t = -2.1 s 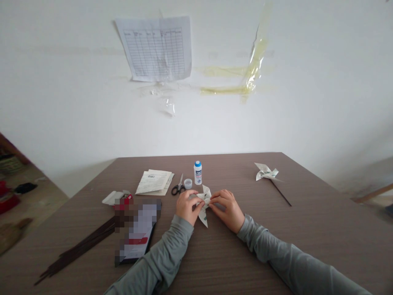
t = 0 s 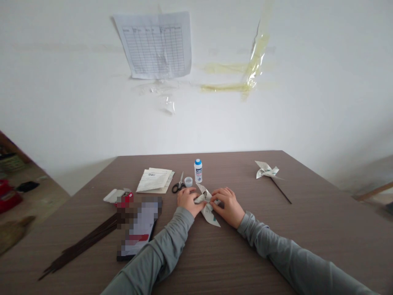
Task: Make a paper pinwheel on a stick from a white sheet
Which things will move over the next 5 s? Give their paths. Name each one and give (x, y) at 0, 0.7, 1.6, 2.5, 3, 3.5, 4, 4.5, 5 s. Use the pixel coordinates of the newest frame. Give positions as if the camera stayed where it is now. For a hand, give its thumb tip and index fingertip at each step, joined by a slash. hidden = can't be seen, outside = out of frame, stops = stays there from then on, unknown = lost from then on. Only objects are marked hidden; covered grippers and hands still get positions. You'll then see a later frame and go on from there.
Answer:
right hand: (211, 203)/(209, 204) (211, 202)/(209, 204) (209, 202)/(208, 203) (210, 204)/(210, 194) stops

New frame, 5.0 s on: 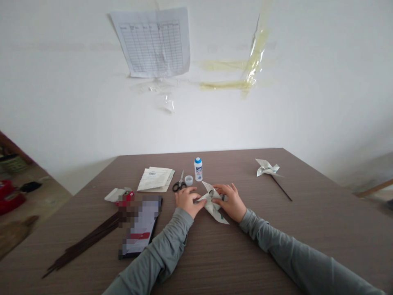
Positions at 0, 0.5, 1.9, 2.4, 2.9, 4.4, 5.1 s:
thin dark brown stick: hidden hidden (136, 214) (123, 217) (132, 208) (185, 201) (188, 196)
left hand: (202, 201)/(201, 202) (202, 202)/(202, 204) (134, 208)/(139, 209) (122, 218)/(124, 222) (132, 201)/(136, 207) (181, 201)/(183, 204) (184, 198)/(188, 199)

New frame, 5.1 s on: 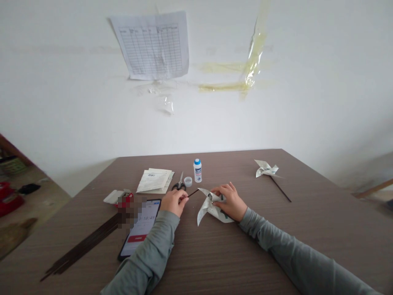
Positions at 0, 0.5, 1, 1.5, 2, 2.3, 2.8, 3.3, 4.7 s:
white paper pinwheel head: (211, 205) (216, 206) (214, 205) (214, 205) (213, 204) (213, 204) (215, 203) (216, 212) (216, 210)
thin dark brown stick: (187, 197) (196, 197) (200, 200) (202, 201) (202, 201) (202, 201) (202, 204) (202, 212) (202, 214)
left hand: (183, 198)/(187, 199) (192, 198)/(195, 199) (197, 200)/(200, 202) (198, 201)/(201, 201) (197, 202)/(202, 201) (197, 201)/(202, 201) (195, 205)/(201, 205) (197, 211)/(202, 213) (196, 214)/(196, 199)
right hand: (213, 202)/(210, 196) (220, 196)/(215, 201) (223, 194)/(215, 198) (222, 195)/(214, 199) (222, 195)/(211, 192) (219, 196)/(211, 194) (215, 200)/(215, 201) (215, 208)/(219, 210) (219, 209)/(214, 207)

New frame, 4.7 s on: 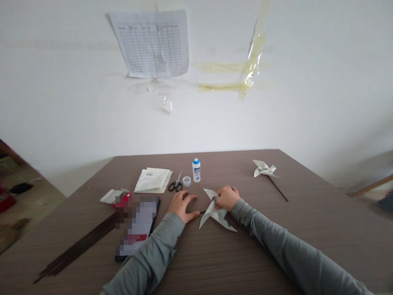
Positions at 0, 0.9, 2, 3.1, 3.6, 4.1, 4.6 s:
right hand: (219, 208)/(214, 207) (217, 209)/(216, 208) (218, 207)/(216, 204) (218, 207)/(214, 204) (213, 205)/(217, 205) (213, 207)/(216, 200) (214, 206)/(214, 198)

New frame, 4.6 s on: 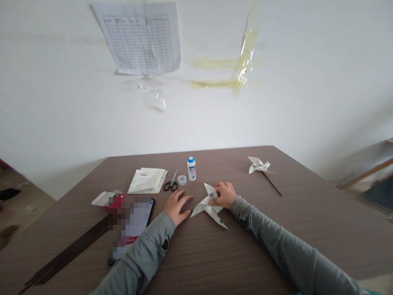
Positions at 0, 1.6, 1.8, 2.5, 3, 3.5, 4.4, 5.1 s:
white paper pinwheel head: (210, 204) (214, 187) (216, 180) (213, 170) (214, 169) (219, 169) (219, 168) (238, 166)
thin dark brown stick: (192, 211) (200, 201) (201, 195) (205, 189) (210, 195) (226, 191) (227, 182) (245, 179)
left hand: (186, 211)/(190, 198) (188, 210)/(186, 212) (188, 206)/(188, 209) (198, 200)/(197, 205) (202, 206)/(205, 205) (199, 213)/(199, 197) stops
right hand: (208, 205)/(208, 197) (210, 188)/(217, 189) (214, 183)/(217, 175) (207, 191)/(207, 193) (209, 190)/(210, 191) (225, 185)/(223, 188) (228, 180)/(223, 178) (247, 176)/(243, 175)

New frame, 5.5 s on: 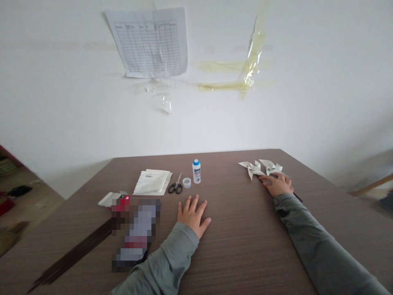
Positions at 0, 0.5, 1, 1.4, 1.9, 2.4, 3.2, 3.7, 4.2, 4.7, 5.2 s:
thin dark brown stick: (262, 183) (266, 186) (271, 189) stops
square white printed paper sheet: (150, 182) (150, 182) (150, 182) (150, 182) (152, 179) (151, 180) (151, 180) (153, 181) (169, 197) (172, 202) (181, 210)
left hand: (204, 219)/(206, 201) (205, 218)/(206, 201) (207, 220)/(206, 203) (208, 223)/(207, 206) (165, 191)/(165, 185) (155, 191)/(159, 188) (156, 191)/(158, 194) (158, 191)/(162, 194) (179, 213)/(180, 216) (183, 211)/(184, 200) (187, 216)/(191, 205)
right hand: (264, 181)/(260, 179) (255, 177)/(251, 173) (217, 207)/(210, 195) stops

